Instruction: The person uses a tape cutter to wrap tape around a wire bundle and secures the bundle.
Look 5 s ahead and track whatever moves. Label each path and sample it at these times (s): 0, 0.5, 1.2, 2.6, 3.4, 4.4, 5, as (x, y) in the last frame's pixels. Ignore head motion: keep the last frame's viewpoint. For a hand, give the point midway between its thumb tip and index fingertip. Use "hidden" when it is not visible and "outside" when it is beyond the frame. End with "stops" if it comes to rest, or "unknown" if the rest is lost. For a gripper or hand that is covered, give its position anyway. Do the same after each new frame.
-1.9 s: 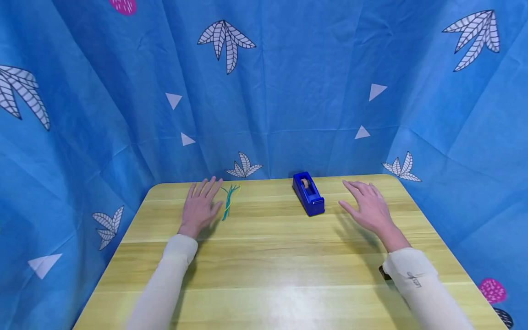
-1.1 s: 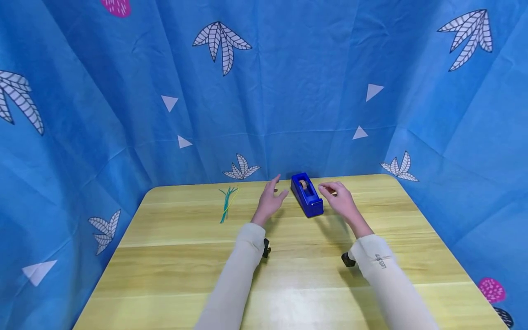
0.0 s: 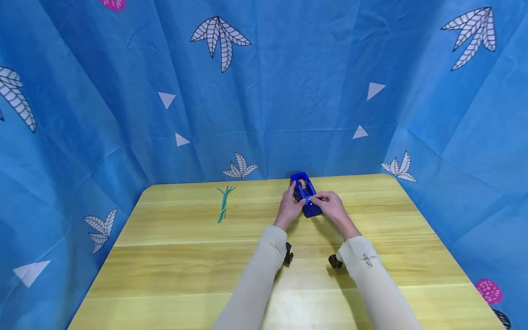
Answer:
right hand: (313, 198) (305, 198) (305, 198) (306, 195) (307, 197) (310, 207) (312, 211)

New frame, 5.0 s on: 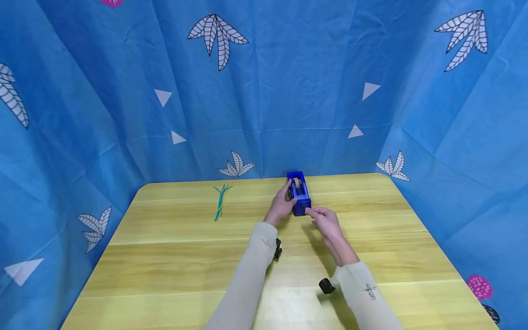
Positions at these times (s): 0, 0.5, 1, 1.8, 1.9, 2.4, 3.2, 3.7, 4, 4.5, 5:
clear tape strip: (302, 199) (303, 201) (304, 203) (305, 207) (305, 208) (306, 212) (308, 218) (310, 221) (310, 224) stops
right hand: (308, 209) (308, 214) (310, 218) (312, 226) (313, 228) (315, 235) (318, 245) (319, 251) (320, 253) stops

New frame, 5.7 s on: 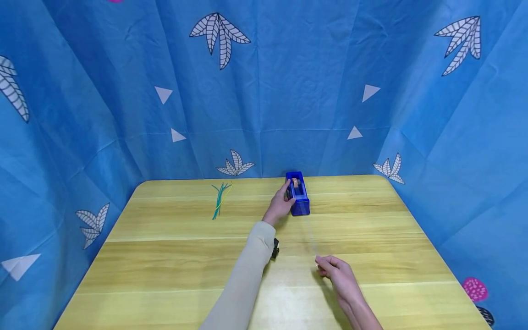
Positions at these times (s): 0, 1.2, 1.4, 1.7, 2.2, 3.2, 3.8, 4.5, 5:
green and yellow wire bundle: (219, 201) (219, 201) (219, 201) (219, 201) (219, 201) (226, 199) (227, 200) (233, 202) (233, 202)
left hand: (293, 187) (264, 185) (241, 185) (217, 188) (215, 196) (227, 200) (228, 201) (231, 202) (233, 202)

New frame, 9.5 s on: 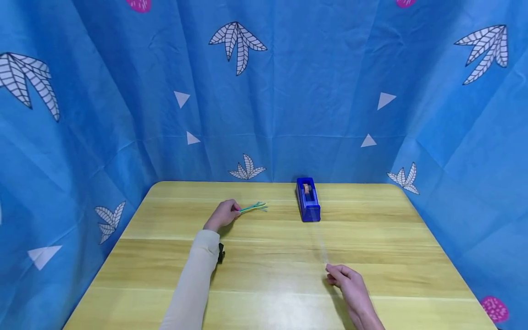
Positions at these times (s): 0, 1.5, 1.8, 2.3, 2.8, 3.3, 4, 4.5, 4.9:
green and yellow wire bundle: (248, 210) (266, 213) (275, 220) (289, 234) (293, 238) (294, 239) (320, 257) (327, 263) (328, 264)
left hand: (243, 211) (260, 216) (267, 222) (280, 235) (284, 239) (286, 240) (308, 258) (314, 263) (316, 264)

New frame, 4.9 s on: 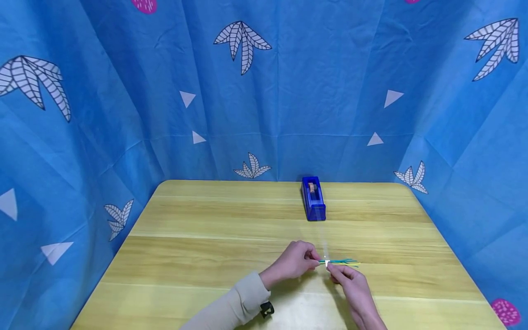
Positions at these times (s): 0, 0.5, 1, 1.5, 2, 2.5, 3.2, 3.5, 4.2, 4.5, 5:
right hand: (326, 265) (326, 264) (327, 263) (326, 260) (326, 259) (327, 258) (328, 257) (328, 256) (328, 255) (346, 250) (337, 250)

